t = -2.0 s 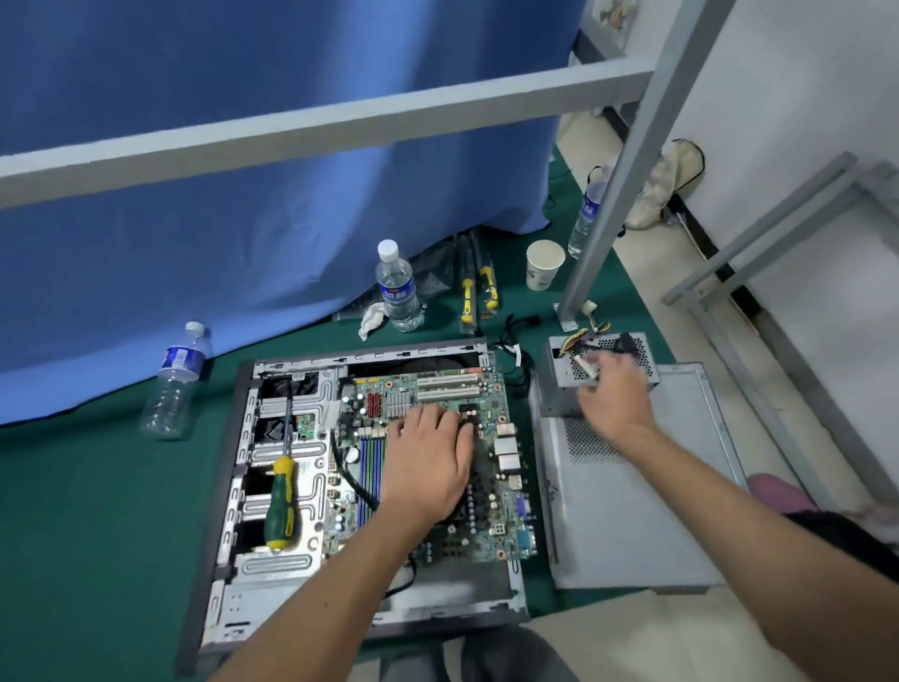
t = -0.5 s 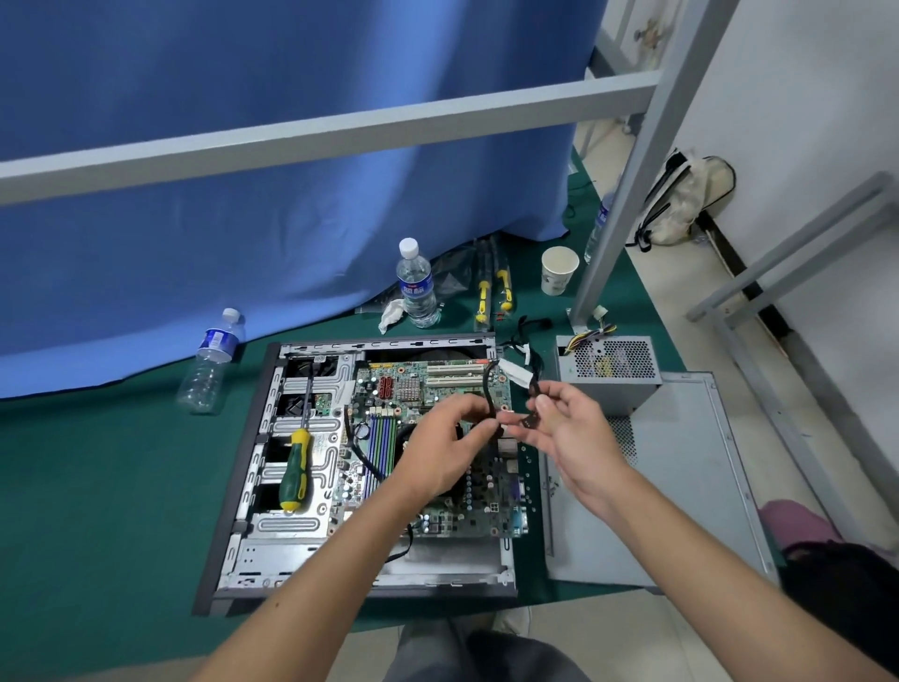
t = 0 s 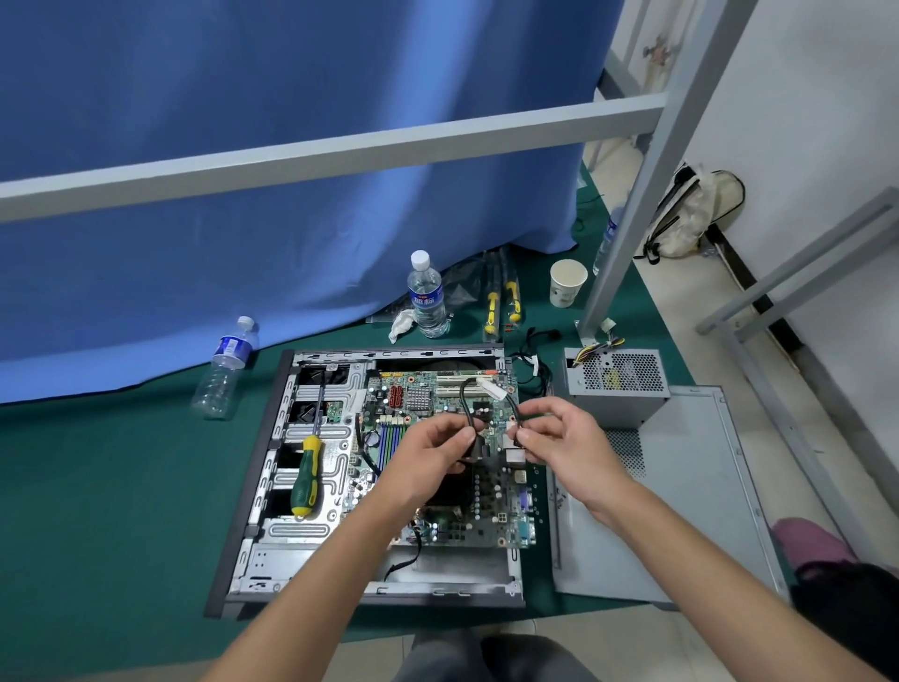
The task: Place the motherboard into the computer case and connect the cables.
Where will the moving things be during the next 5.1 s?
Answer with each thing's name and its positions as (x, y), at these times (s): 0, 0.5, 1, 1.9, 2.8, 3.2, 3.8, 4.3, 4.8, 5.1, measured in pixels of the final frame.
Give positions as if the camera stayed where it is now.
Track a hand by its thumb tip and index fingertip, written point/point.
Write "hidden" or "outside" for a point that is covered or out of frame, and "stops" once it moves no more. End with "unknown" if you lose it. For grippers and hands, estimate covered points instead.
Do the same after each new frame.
short black cable with white label: (492, 391) (468, 392) (457, 405) (477, 436) (499, 492) (490, 503) (485, 503) (487, 508) (484, 512) (483, 502)
left hand: (471, 431)/(485, 428) (455, 438)/(462, 431) (448, 449)/(451, 450) (479, 473)/(475, 476) (488, 507)/(499, 527) (493, 526)/(490, 533) (479, 523)/(485, 540) (486, 528)/(490, 543) (486, 532)/(495, 551) (486, 524)/(498, 546)
right hand: (514, 433)/(515, 410) (491, 429)/(495, 410) (490, 440)/(492, 421) (506, 481)/(502, 452) (529, 500)/(522, 488) (525, 501)/(521, 491) (524, 503)/(518, 489) (526, 506)/(520, 493) (518, 510)/(512, 496) (519, 500)/(509, 480)

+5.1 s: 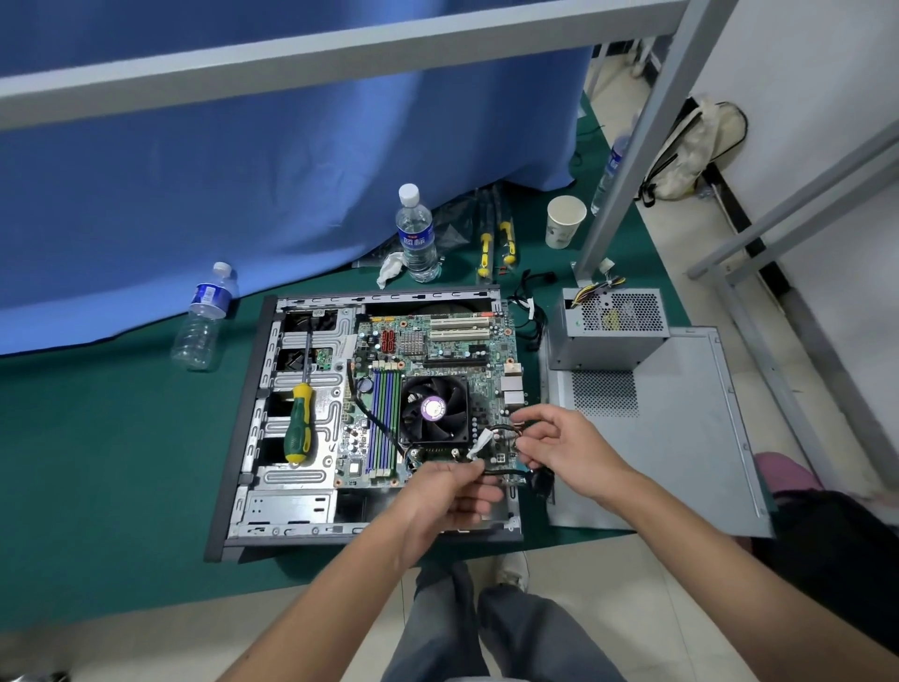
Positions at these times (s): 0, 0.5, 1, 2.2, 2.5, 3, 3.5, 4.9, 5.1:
left hand: (485, 464)/(498, 484) (477, 462)/(488, 480) (483, 462)/(482, 484) (476, 465)/(472, 484) stops
right hand: (518, 440)/(508, 421) (521, 444)/(506, 436) (512, 446)/(517, 448) (510, 460)/(505, 453) (523, 450)/(512, 436) (520, 447)/(512, 435) (518, 451)/(508, 433) stops

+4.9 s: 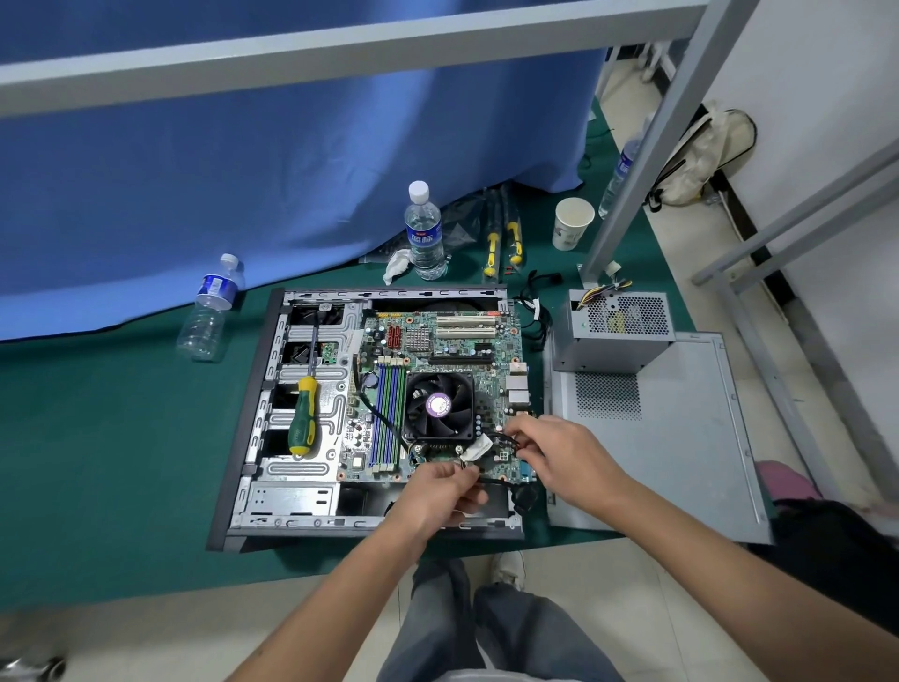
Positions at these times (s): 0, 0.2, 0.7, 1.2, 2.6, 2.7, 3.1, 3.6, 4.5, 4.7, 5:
right hand: (519, 449)/(505, 428) (521, 449)/(508, 428) (516, 450)/(504, 430) (518, 450)/(500, 427) (519, 449)/(496, 425) (522, 451)/(497, 427) (518, 451)/(495, 428) (519, 449)/(496, 424) (510, 449)/(517, 451) (517, 437)/(517, 434) (508, 447)/(517, 452)

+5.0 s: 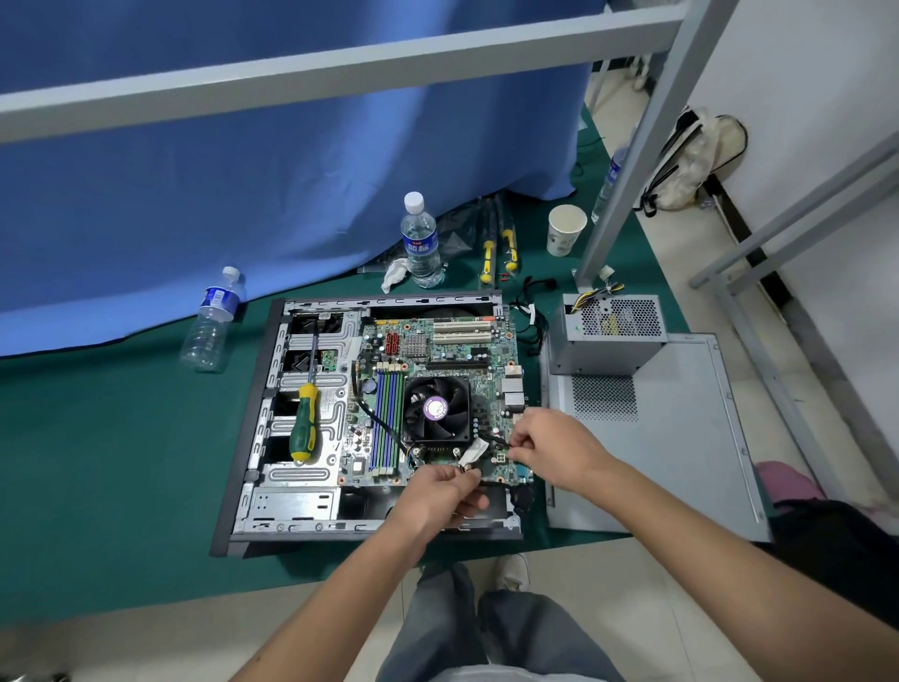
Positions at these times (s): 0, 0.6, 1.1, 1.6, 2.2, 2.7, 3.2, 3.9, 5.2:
green motherboard with black CPU fan: (437, 401) (437, 401) (437, 401) (435, 404) (438, 402) (435, 403) (439, 403) (485, 383) (427, 409)
short black cable with white label: (473, 453) (474, 450) (489, 472) (511, 491) (523, 492) (435, 453) stops
long black case cable: (384, 425) (384, 425) (384, 425) (384, 425) (384, 425) (357, 421) (357, 405) (386, 387) (371, 495)
left hand: (479, 469)/(478, 484) (479, 466)/(491, 480) (498, 480)/(500, 516) (444, 427)/(418, 362) (446, 426)/(413, 365) (365, 395)/(330, 377) (381, 386)/(378, 374) (420, 407)/(405, 386) (404, 448)/(410, 389)
right hand: (505, 449)/(514, 454) (515, 468)/(528, 473) (531, 450)/(537, 437) (508, 446)/(506, 444) (519, 454)/(511, 457) (449, 383)/(458, 370) (461, 393)/(460, 371) (450, 373)/(455, 361) (430, 406)/(427, 392)

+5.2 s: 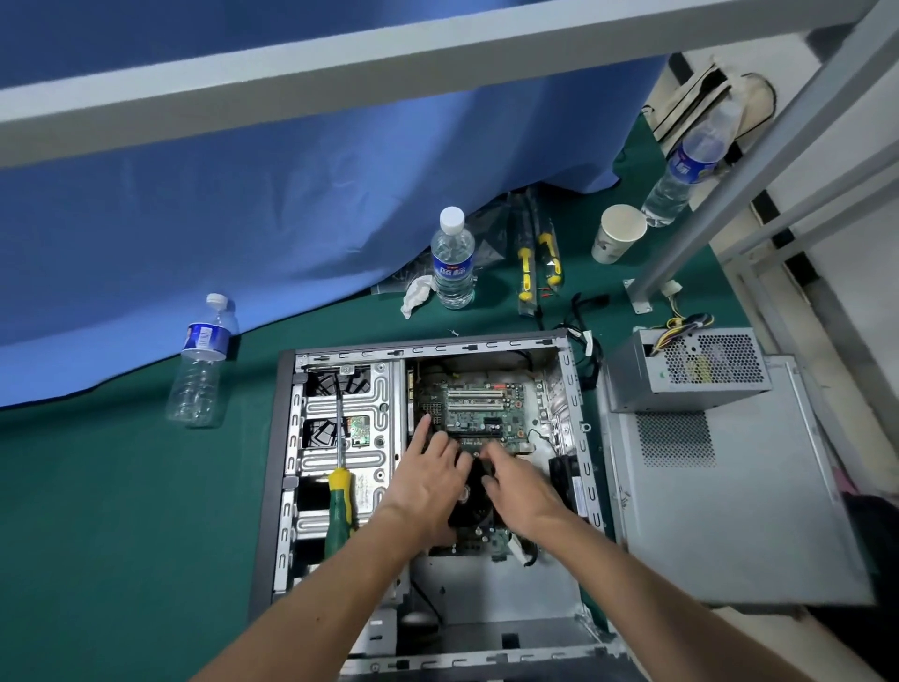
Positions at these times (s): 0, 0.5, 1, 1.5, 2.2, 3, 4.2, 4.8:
left hand: (459, 531)/(458, 452) (460, 527)/(450, 449) (456, 514)/(465, 439) (465, 521)/(461, 451) (464, 517)/(465, 440) (459, 520)/(463, 453) (476, 517)/(471, 447) (488, 506)/(477, 445)
right hand: (486, 476)/(479, 457) (527, 536)/(511, 493) (543, 436)/(523, 430) (534, 446)/(517, 449) (503, 426)/(504, 408) (488, 421)/(453, 391) (534, 315)/(538, 339) (535, 314)/(540, 344)

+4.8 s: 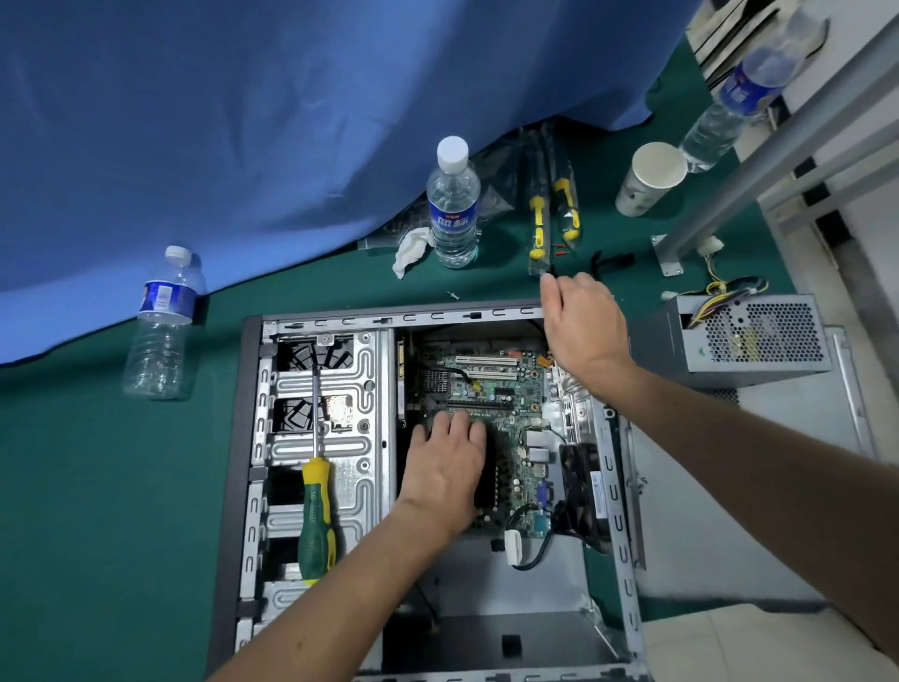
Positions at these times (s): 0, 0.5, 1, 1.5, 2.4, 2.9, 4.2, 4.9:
short black cable with white label: (514, 547) (514, 547) (514, 547) (514, 547) (514, 511) (495, 514) stops
black cable with orange connector: (542, 336) (532, 342) (513, 359) (521, 365) stops
left hand: (489, 495)/(478, 426) (518, 365)/(528, 352) (510, 421)/(514, 393) (512, 446)/(505, 413) (477, 561)/(494, 540) (461, 502)/(496, 406) (465, 499)/(477, 429) (487, 490)/(500, 414)

